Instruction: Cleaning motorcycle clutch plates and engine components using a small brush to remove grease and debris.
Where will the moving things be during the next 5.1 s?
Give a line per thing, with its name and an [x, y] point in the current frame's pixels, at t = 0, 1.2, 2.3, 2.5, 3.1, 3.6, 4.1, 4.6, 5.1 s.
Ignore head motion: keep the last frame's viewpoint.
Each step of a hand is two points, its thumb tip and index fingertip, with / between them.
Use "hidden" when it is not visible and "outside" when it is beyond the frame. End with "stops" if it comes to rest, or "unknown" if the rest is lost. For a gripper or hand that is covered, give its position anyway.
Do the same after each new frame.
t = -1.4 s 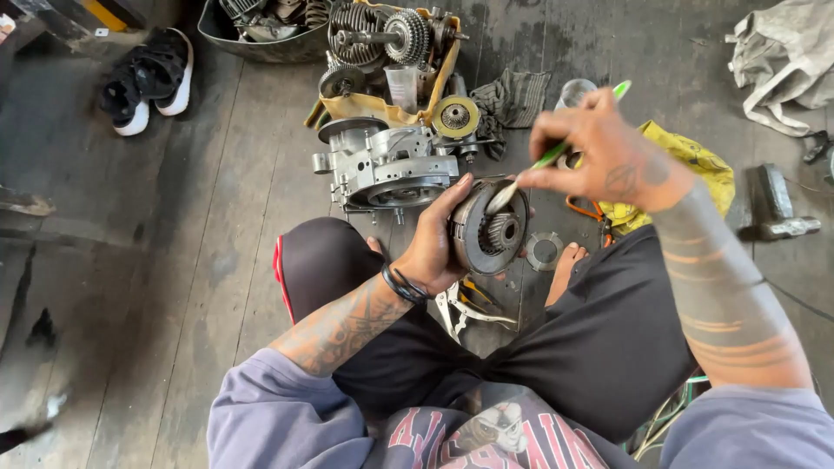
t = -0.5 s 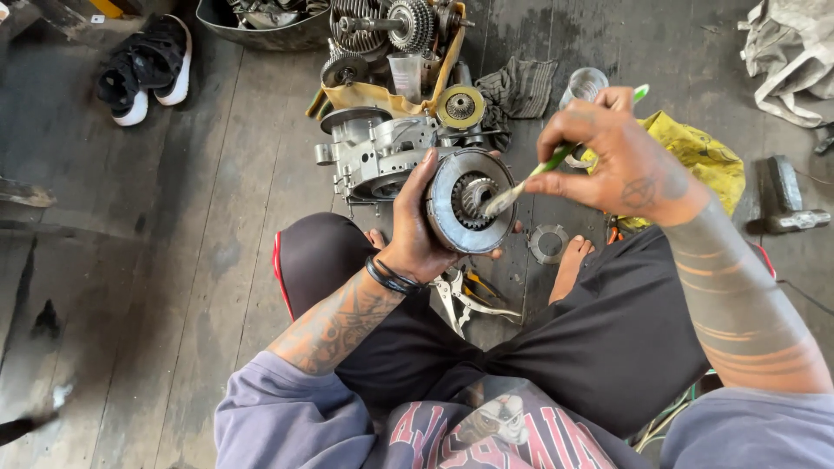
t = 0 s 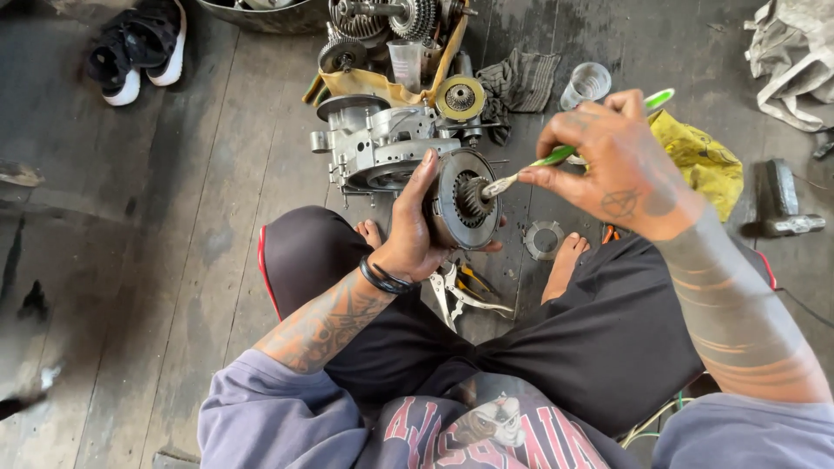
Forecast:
round metal clutch assembly: [464, 199] [449, 196] [465, 214] [464, 217] [465, 215] [468, 216] [465, 212] [454, 210] [459, 208]
green and white toothbrush: [575, 147] [625, 187] [556, 175] [582, 154] [573, 171] [585, 174] [535, 193] [526, 191] [524, 201]
left hand: [424, 157]/[472, 162] [437, 168]/[456, 172] [431, 168]/[484, 172] [435, 174]/[483, 169] [436, 175]/[487, 164] [438, 177]/[495, 165] [426, 170]/[485, 160] [423, 168]/[471, 157] [430, 168]/[476, 168]
right hand: [520, 181]/[546, 164] [545, 175]/[579, 182] [533, 199]/[524, 184] [547, 176]/[545, 163] [555, 190]/[540, 179] [567, 190]/[560, 175] [495, 262]/[473, 178] [492, 248]/[466, 172] [488, 224]/[479, 179]

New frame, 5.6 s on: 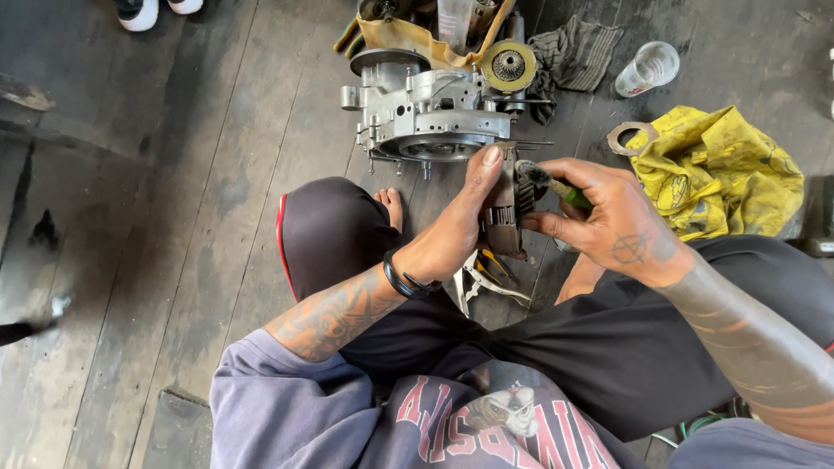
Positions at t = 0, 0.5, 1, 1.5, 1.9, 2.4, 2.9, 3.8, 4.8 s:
round metal clutch assembly: [506, 203] [502, 200] [504, 198] [519, 194] [577, 147] [547, 176] [533, 181] [542, 177] [531, 234]
green and white toothbrush: [568, 193] [563, 193] [559, 197] [552, 196] [600, 172] [565, 215] [561, 206] [597, 181] [594, 188]
left hand: [488, 155]/[508, 145] [482, 145]/[531, 161] [477, 145]/[522, 150] [534, 167]/[503, 134] [521, 202]/[511, 105] [541, 238]/[561, 206] [524, 223]/[534, 210] [520, 216]/[542, 215] [469, 192]/[525, 193]
right hand: [547, 227]/[536, 176] [544, 229]/[531, 173] [537, 213]/[537, 176] [538, 212]/[530, 185] [604, 150]/[584, 136] [591, 172]/[594, 205] [577, 182]/[557, 170] [584, 156]/[564, 154] [557, 202]/[541, 188]

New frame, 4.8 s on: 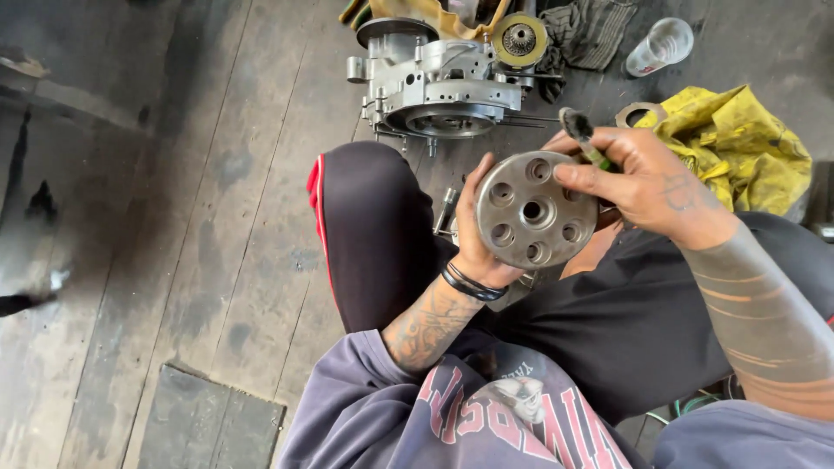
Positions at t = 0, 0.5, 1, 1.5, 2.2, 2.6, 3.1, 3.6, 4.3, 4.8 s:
round metal clutch assembly: [536, 210] [524, 209] [543, 205] [514, 204] [519, 190] [507, 188] [506, 184] [498, 183] stops
green and white toothbrush: [602, 160] [635, 150] [649, 150] [588, 178] [617, 156] [579, 179] [610, 144] [568, 183] [598, 166] [587, 181]
left hand: [471, 167]/[529, 167] [469, 167]/[546, 137] [499, 155]/[565, 143] [482, 161]/[523, 157] [471, 148]/[518, 144] [463, 145]/[502, 146] [462, 133]/[522, 135] [452, 144]/[506, 142] stops
right hand: [563, 175]/[546, 162] [606, 166]/[571, 147] [595, 164]/[613, 155] [531, 204]/[546, 196] [550, 179]/[564, 174] [534, 190]/[545, 194] [563, 153]/[570, 160] [529, 199]/[541, 202] [547, 181]/[560, 186] [536, 199]/[553, 200]

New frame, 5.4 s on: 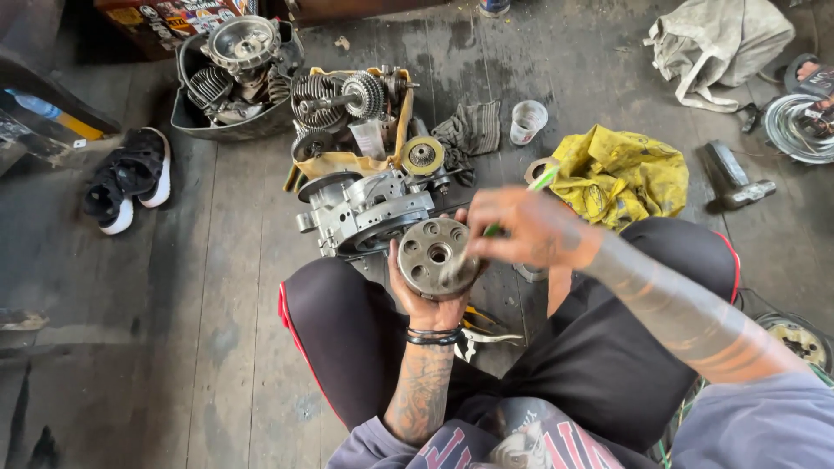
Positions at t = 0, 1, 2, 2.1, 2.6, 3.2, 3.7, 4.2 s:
green and white toothbrush: [499, 225] [489, 245] [492, 228] [517, 190] [485, 234] [493, 228] [502, 201] [474, 244]
left hand: [392, 241]/[440, 217] [391, 241]/[435, 219] [396, 236]/[445, 218] [398, 237]/[446, 221] [392, 241]/[437, 226] [392, 245]/[420, 239] [396, 238]/[434, 230] [396, 243]/[430, 239]
right hand: [466, 249]/[480, 245] [462, 271]/[475, 267] [462, 252]/[474, 252] [475, 212]/[494, 211] [456, 262]/[472, 253] [459, 246]/[467, 253] [461, 216]/[472, 220] [444, 263]/[458, 263]

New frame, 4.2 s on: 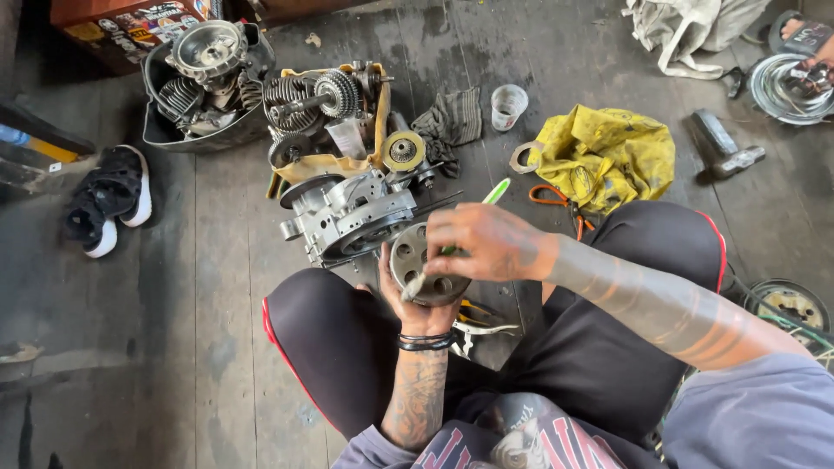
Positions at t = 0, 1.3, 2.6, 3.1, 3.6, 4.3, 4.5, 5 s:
green and white toothbrush: [455, 241] [455, 224] [470, 218] [486, 186] [478, 225] [503, 190] [503, 202] [492, 196]
left hand: [378, 244]/[414, 237] [381, 247]/[417, 232] [387, 244]/[426, 228] [367, 240]/[424, 212] stops
right hand: [426, 263]/[441, 261] [424, 247]/[436, 245] [437, 243]/[446, 240] [453, 204]/[461, 203] [453, 247]/[456, 249] [475, 215]/[482, 213] [472, 227]/[477, 227] [462, 223]/[461, 218]

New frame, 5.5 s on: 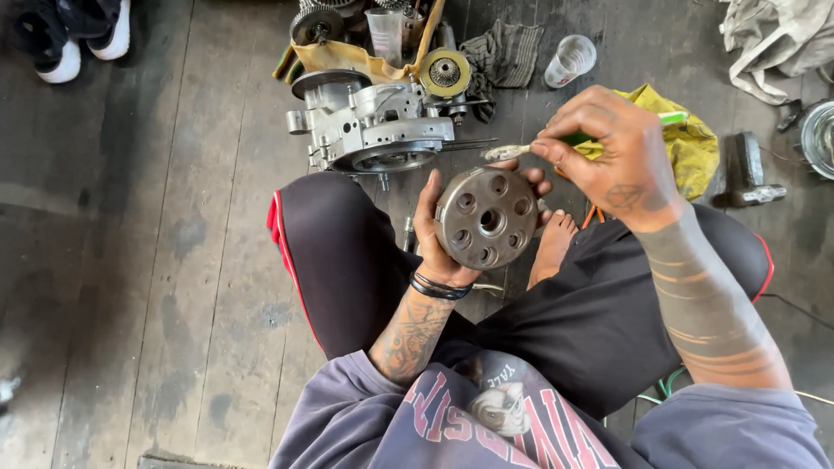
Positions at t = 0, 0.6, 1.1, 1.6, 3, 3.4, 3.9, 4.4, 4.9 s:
round metal clutch assembly: [486, 219] [489, 220] [480, 213] [484, 212] [472, 211] [470, 218] [460, 234] [445, 272] [435, 311]
green and white toothbrush: [584, 137] [585, 141] [573, 162] [541, 178] [528, 200] [539, 199] [532, 239] [529, 260] [542, 232]
left hand: [435, 171]/[513, 160] [435, 168]/[518, 160] [423, 172]/[497, 156] [437, 175]/[488, 165] [427, 173]/[470, 174] [429, 183]/[472, 184] [415, 202]/[461, 197] [404, 243]/[451, 236] [397, 277]/[450, 271]
right hand: [537, 148]/[544, 140] [536, 152]/[550, 144] [529, 184]/[537, 176] [505, 203]/[513, 193] [496, 223]/[503, 227] [506, 222]/[511, 217] [502, 253]/[503, 250] [505, 275]/[502, 277] [518, 260]/[508, 246]

